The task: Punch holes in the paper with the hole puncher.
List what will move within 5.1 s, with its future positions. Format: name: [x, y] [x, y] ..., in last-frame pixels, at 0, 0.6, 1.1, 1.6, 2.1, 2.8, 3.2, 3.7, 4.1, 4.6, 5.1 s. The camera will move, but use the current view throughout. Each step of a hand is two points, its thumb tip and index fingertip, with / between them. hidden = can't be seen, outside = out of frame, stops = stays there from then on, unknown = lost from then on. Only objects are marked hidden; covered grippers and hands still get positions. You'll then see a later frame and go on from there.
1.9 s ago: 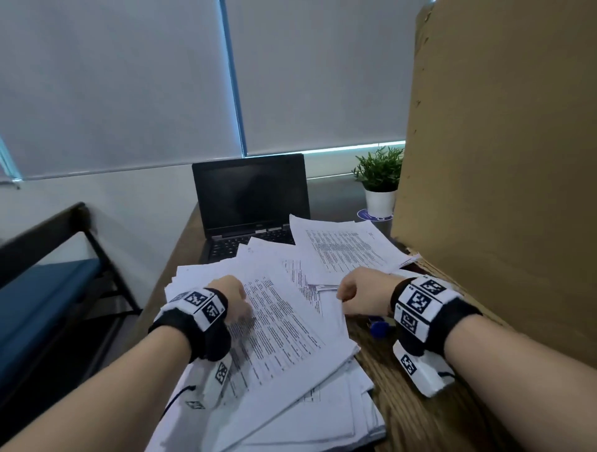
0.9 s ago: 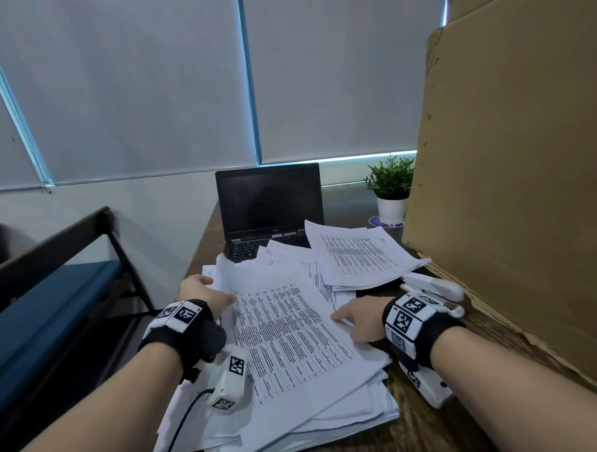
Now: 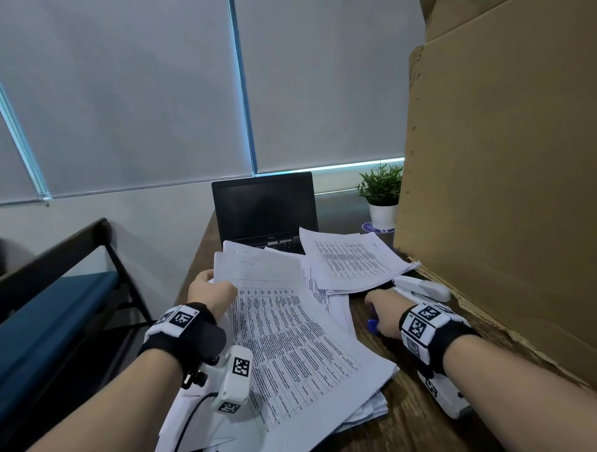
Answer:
small blue staple remover: [372, 325] [301, 270] [277, 265] [277, 273] [286, 276] [301, 280] [317, 274] [390, 327] [387, 318] [363, 318] [311, 288]
packet of printed sheets: [286, 340] [284, 354] [296, 371] [300, 376] [309, 380] [338, 376] [317, 385] [320, 375] [299, 366] [301, 371] [301, 374]
left hand: [231, 290]/[228, 278] [233, 286]/[249, 281] [248, 280]/[262, 276] [254, 282]/[270, 281] [263, 284]/[276, 283] [269, 291]/[284, 282] [272, 300]/[286, 292] [274, 303]/[267, 300] [253, 296]/[239, 278] [246, 297]/[244, 293] [250, 288]/[255, 278]
right hand: [379, 323]/[370, 306] [294, 284]/[301, 272] [273, 277]/[275, 263] [276, 272]/[276, 257] [286, 291]/[282, 268] [301, 275]/[298, 279] [318, 271]/[315, 274] [385, 323]/[400, 325] [389, 334]/[387, 314] [357, 329]/[365, 310] [301, 296]/[304, 283]

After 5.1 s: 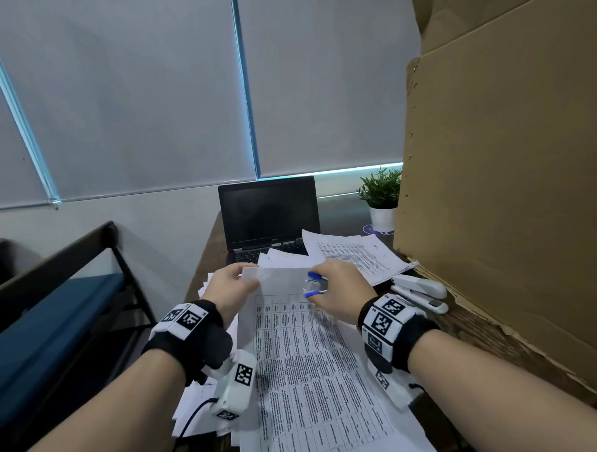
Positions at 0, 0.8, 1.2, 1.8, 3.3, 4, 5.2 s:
small blue staple remover: [314, 284] [288, 274] [296, 277] [323, 283] [341, 322] [386, 310] hidden
packet of printed sheets: [306, 363] [308, 373] [304, 378] [314, 370] [324, 360] [318, 330] [286, 256]
left hand: [257, 285]/[262, 275] [278, 273]/[283, 280] [279, 273]/[286, 281] [273, 276]/[276, 284] [251, 304]/[265, 290] [253, 277]/[263, 270] [234, 226]/[235, 229]
right hand: [305, 292]/[308, 280] [284, 278]/[288, 271] [294, 277]/[290, 279] [322, 283]/[319, 287] [335, 321]/[359, 332] [385, 318]/[391, 307] [336, 243]/[334, 238]

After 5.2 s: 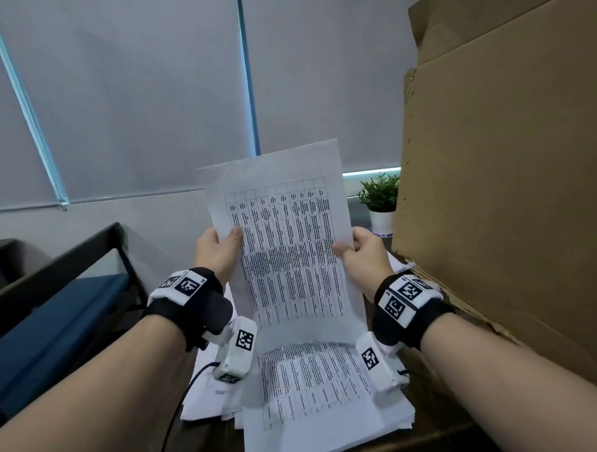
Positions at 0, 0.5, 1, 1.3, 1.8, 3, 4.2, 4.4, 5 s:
small blue staple remover: hidden hidden [393, 319] [393, 319] [393, 319] [343, 319] [314, 276] [300, 263] [300, 257]
packet of printed sheets: [287, 253] [286, 253] [342, 248] [352, 249] [359, 253] stops
packet of printed sheets: [306, 363] [306, 363] [306, 363] [306, 363] [306, 363] [302, 353] [304, 346] [310, 351] [318, 354]
left hand: [239, 225]/[240, 228] [250, 296]/[258, 293] [303, 259]/[302, 265] [327, 259]/[327, 257] [297, 281]/[300, 285] [257, 307]/[233, 286] [268, 266]/[276, 273] [274, 261]/[281, 269] [281, 259]/[291, 269]
right hand: [334, 242]/[332, 238] [345, 290]/[339, 284] [388, 267]/[392, 272] [384, 251]/[391, 253] [373, 280]/[373, 279] [342, 329]/[335, 307] [306, 287]/[311, 273] [294, 271]/[296, 261] [292, 259]/[296, 254]

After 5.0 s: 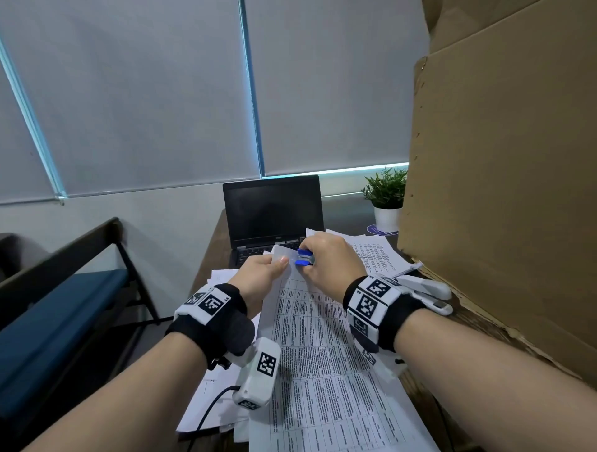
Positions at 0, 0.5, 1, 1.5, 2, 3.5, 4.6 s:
small blue staple remover: [304, 258] [305, 262] [303, 263] [307, 266] [311, 273] [393, 318] [393, 318]
packet of printed sheets: [322, 359] [320, 360] [326, 367] [320, 368] [327, 365] [316, 347] [290, 253]
left hand: [284, 260]/[294, 271] [284, 260]/[295, 269] [293, 256]/[300, 274] [288, 263]/[298, 275] [289, 271]/[299, 279] [260, 259]/[267, 263] [253, 317]/[252, 320]
right hand: [296, 260]/[300, 254] [299, 267]/[301, 257] [298, 267]/[301, 256] [302, 272]/[301, 265] [305, 275]/[301, 273] [350, 301]/[348, 289] [351, 323]/[349, 316]

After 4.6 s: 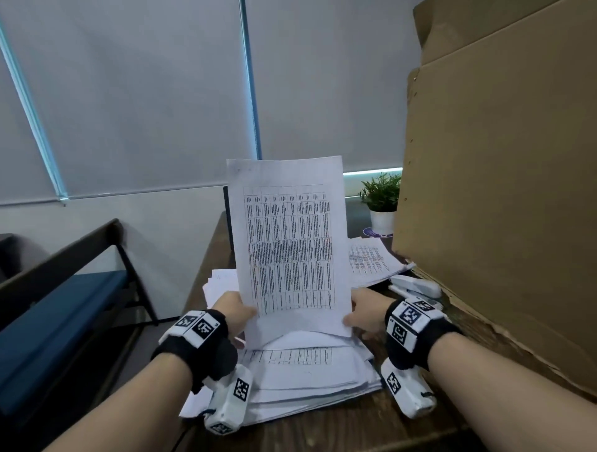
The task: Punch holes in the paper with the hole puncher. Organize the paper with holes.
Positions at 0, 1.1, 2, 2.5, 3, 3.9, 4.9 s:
packet of printed sheets: [289, 252] [352, 254] [350, 263] stops
left hand: [253, 312]/[253, 316] [316, 272]/[316, 269] [277, 362]/[276, 335] [272, 348]/[277, 341] [274, 363]/[278, 347] [269, 348]/[274, 343] [271, 351]/[275, 337]
right hand: [346, 319]/[344, 312] [380, 273]/[378, 267] [336, 379]/[318, 376] [360, 365]/[358, 367] [388, 340]/[389, 349] [344, 348]/[348, 353] [348, 343]/[354, 356]

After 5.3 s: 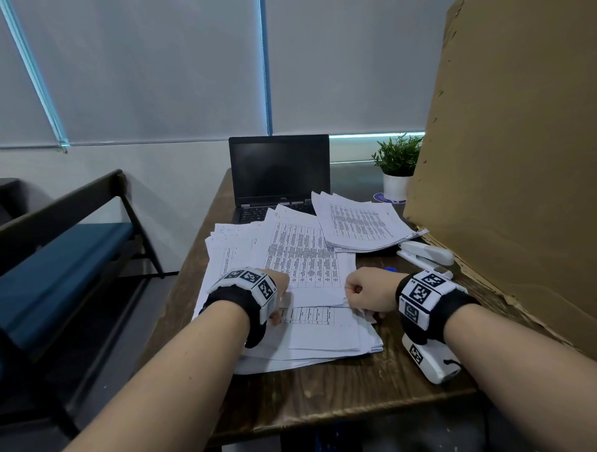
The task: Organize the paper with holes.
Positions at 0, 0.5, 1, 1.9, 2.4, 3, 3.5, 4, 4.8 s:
left hand: [267, 320]/[274, 299] [265, 326]/[272, 294] [267, 320]/[271, 296] [275, 317]/[273, 294] [279, 305]/[275, 291] [273, 326]/[272, 296] [279, 285]/[268, 280] [274, 252]/[254, 252] [265, 270]/[240, 261]
right hand: [352, 295]/[354, 301] [350, 300]/[351, 304] [353, 297]/[348, 298] [348, 298]/[359, 302] [355, 293]/[365, 299] [396, 278]/[383, 275] [340, 295]/[343, 292] [333, 287]/[334, 257] [333, 295]/[331, 261]

